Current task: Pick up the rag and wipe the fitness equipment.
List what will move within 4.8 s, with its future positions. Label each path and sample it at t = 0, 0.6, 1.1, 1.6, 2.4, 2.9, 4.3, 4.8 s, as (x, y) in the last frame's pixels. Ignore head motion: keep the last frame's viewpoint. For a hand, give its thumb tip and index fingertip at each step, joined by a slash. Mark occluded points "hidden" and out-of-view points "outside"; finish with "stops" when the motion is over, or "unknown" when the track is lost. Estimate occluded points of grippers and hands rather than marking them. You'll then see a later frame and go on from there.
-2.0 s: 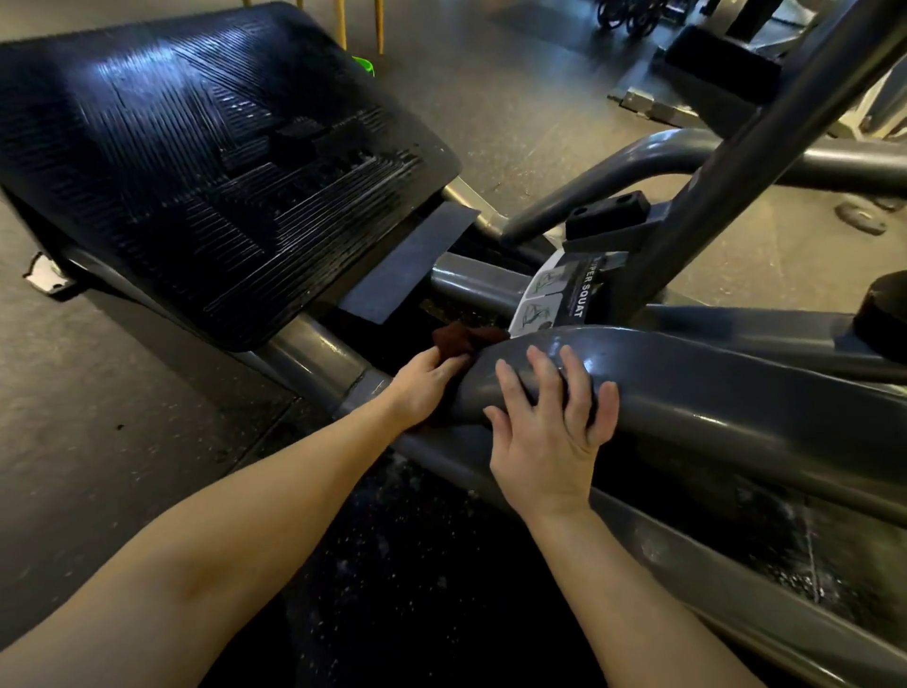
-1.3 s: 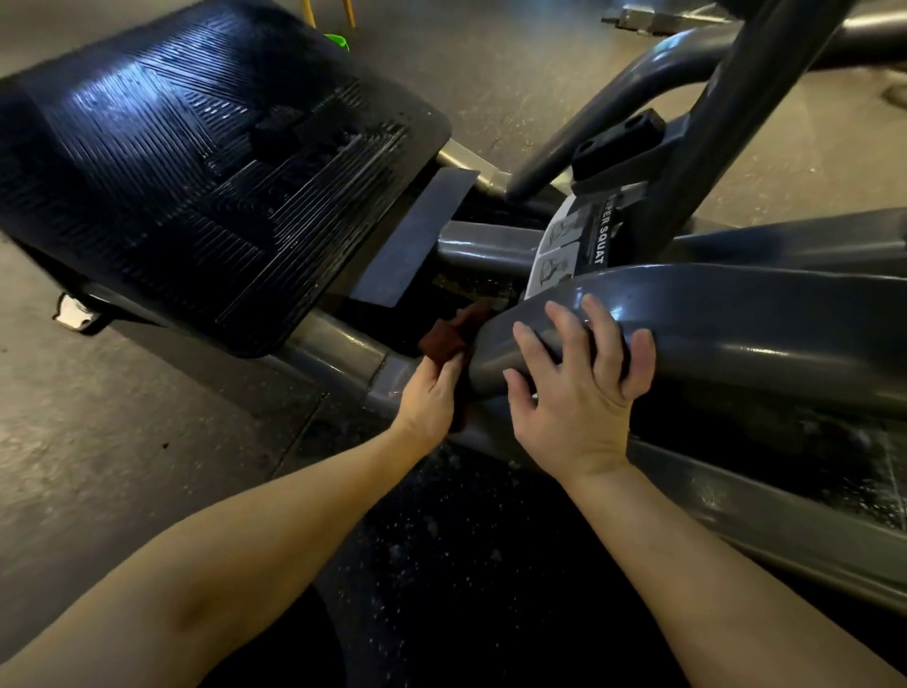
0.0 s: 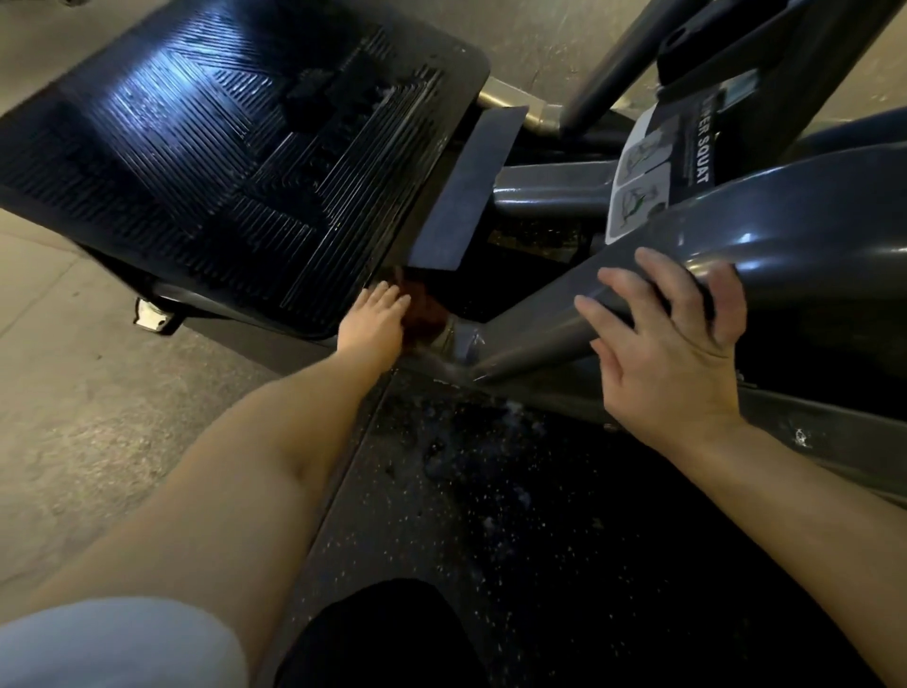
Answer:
dark red rag: (418, 311) (462, 372) (404, 315) (463, 356) (560, 537) (580, 557) (580, 537) (613, 524)
left hand: (397, 316)/(404, 284) (439, 394)/(453, 357) (379, 315)/(385, 290) (441, 389)/(458, 349) (547, 503)/(573, 501) (565, 529)/(572, 515) (601, 518)/(598, 510) (607, 488)/(624, 479)
right hand: (611, 334)/(599, 297) (610, 339)/(596, 302) (609, 339)/(597, 300) (613, 342)/(595, 301) (589, 556)/(582, 524) (603, 536)/(594, 533) (641, 540)/(637, 495) (647, 522)/(621, 510)

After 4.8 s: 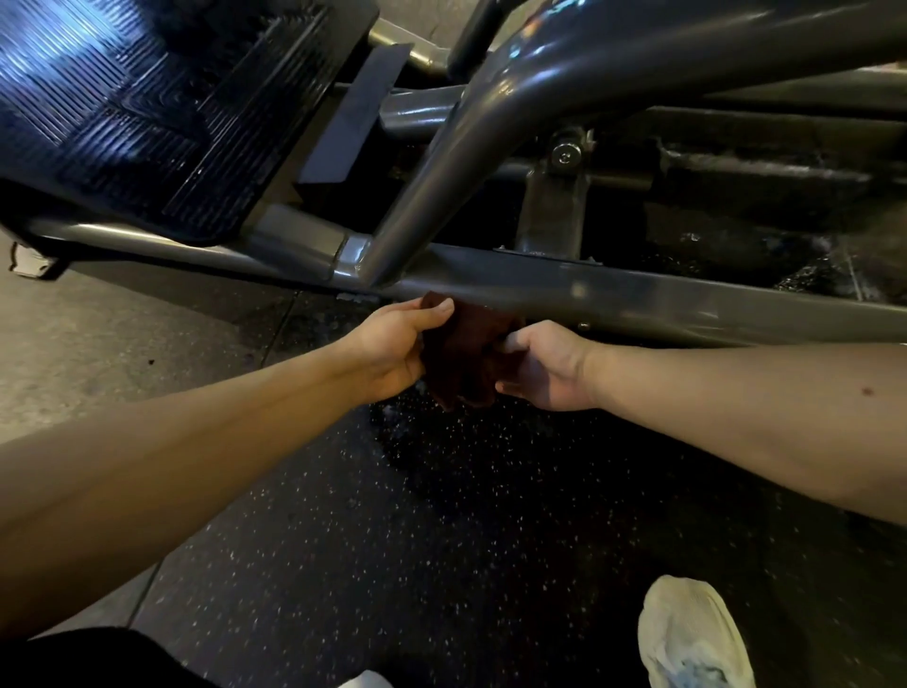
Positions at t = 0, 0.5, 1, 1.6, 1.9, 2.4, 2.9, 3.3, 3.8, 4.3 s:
dark red rag: (466, 352) (466, 356) (474, 372) (509, 271) (495, 263) (491, 274) (463, 274) (648, 306) (549, 251) (567, 213)
left hand: (451, 309)/(470, 309) (430, 317)/(427, 313) (442, 343)/(434, 344) (405, 231)/(381, 205) (406, 234)/(382, 209) (407, 231)/(383, 211) (409, 238)/(377, 218) (509, 297)/(465, 266) (503, 292)/(475, 254) (504, 292)/(478, 257)
right hand: (498, 353)/(477, 346) (488, 335)/(489, 331) (471, 360)/(480, 351) (489, 308)/(489, 273) (480, 298)/(472, 260) (497, 311)/(479, 277) (452, 299)/(442, 264) (638, 316)/(643, 287) (532, 265)/(528, 244) (550, 210)/(567, 187)

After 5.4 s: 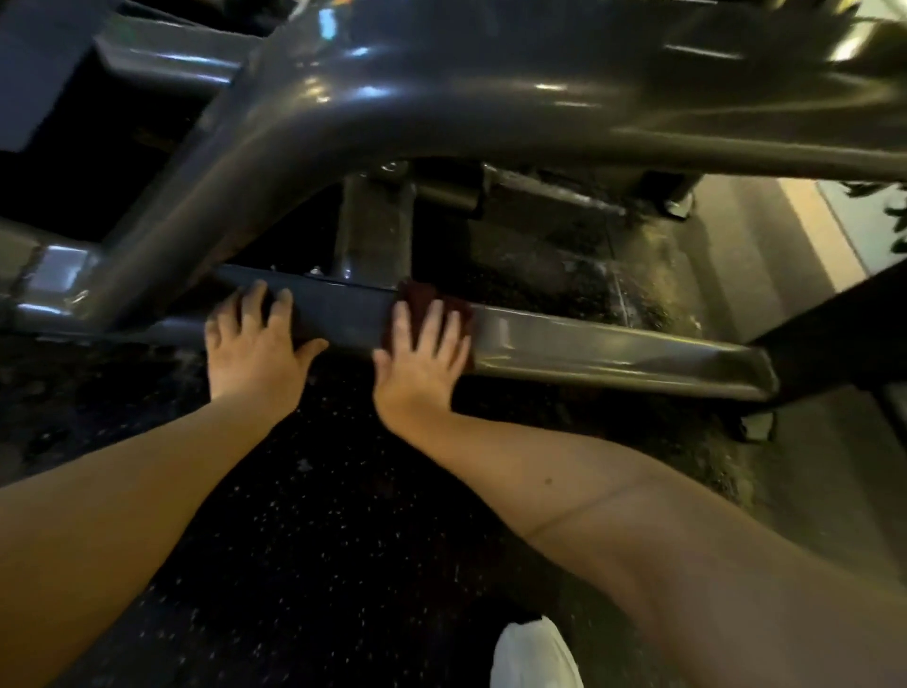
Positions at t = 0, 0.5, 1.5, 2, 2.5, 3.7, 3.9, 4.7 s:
dark red rag: (428, 321) (551, 354) (604, 346) (609, 348) (617, 369) (673, 350) (734, 357) (696, 352)
left hand: (320, 339)/(278, 294) (325, 332)/(284, 285) (486, 364)/(485, 324) (522, 365)/(509, 332) (556, 358)/(558, 329) (624, 375)/(613, 345) (626, 374)/(616, 343) (620, 373)/(615, 337)
right hand: (382, 354)/(405, 310) (517, 371)/(542, 331) (589, 345)/(593, 316) (605, 340)/(604, 316) (593, 365)/(632, 362) (668, 345)/(664, 323) (732, 347)/(733, 335) (686, 346)/(682, 336)

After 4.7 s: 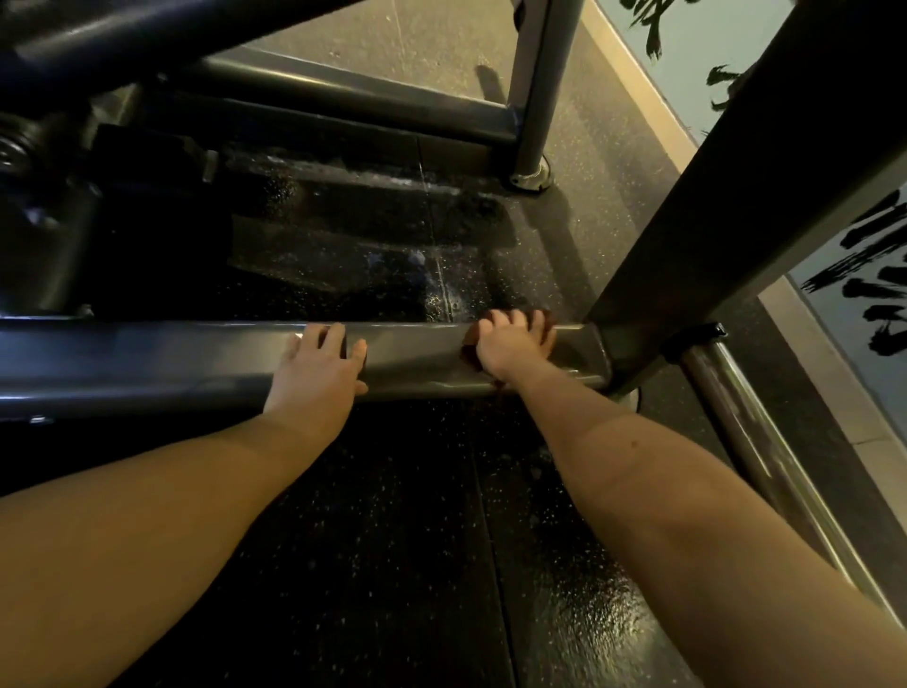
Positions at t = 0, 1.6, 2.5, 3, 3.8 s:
dark red rag: (503, 339) (16, 418) outside outside (12, 519)
left hand: (363, 381)/(361, 335) outside outside outside outside
right hand: (483, 333)/(490, 321) outside/(46, 406) outside (100, 386)/(142, 336) (88, 445)/(108, 421)

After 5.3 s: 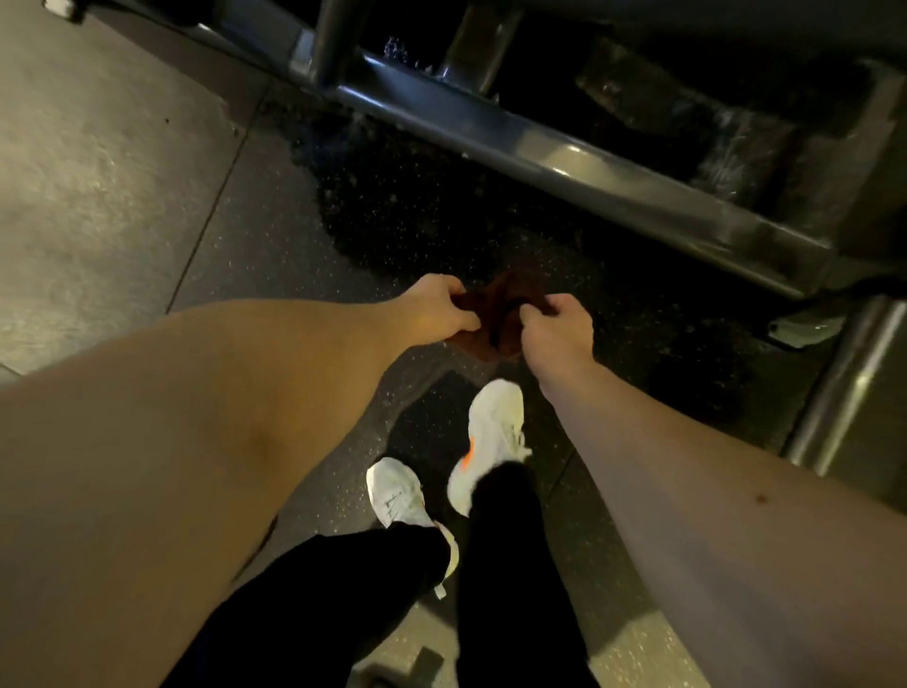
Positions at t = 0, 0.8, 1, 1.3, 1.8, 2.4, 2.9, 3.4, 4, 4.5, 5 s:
dark red rag: (500, 314) (882, 646) hidden hidden hidden hidden hidden hidden hidden hidden hidden
left hand: (480, 321)/(476, 313) (875, 647)/(741, 536) unknown

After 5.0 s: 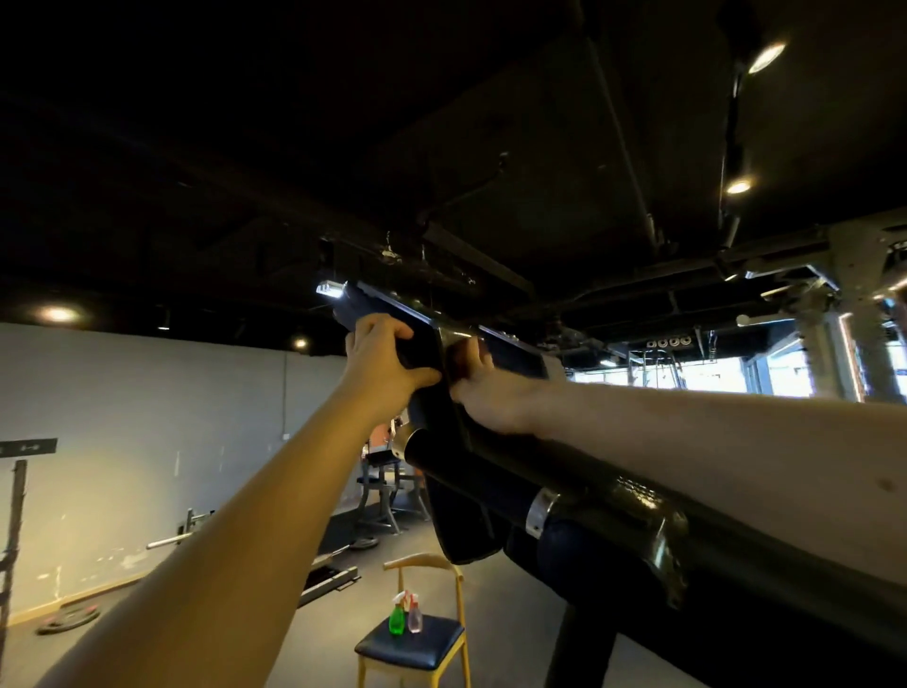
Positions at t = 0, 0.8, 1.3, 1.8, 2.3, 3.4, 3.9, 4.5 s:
dark red rag: (461, 363) (474, 363) (392, 287) (490, 363) (404, 293) (484, 402) (525, 416) (548, 443)
left hand: (433, 374)/(409, 333) (417, 337)/(382, 314) (417, 338)/(401, 322) (421, 337)/(395, 320) (422, 337)/(390, 315) (426, 381)/(393, 339) (426, 430)/(410, 377) (347, 531)/(366, 530)
right hand: (449, 378)/(465, 337) (448, 316)/(436, 304) (361, 275)/(369, 293) (465, 324)/(456, 338) (381, 281)/(375, 282) (488, 418)/(484, 425) (526, 428)/(530, 438) (560, 413)/(553, 429)

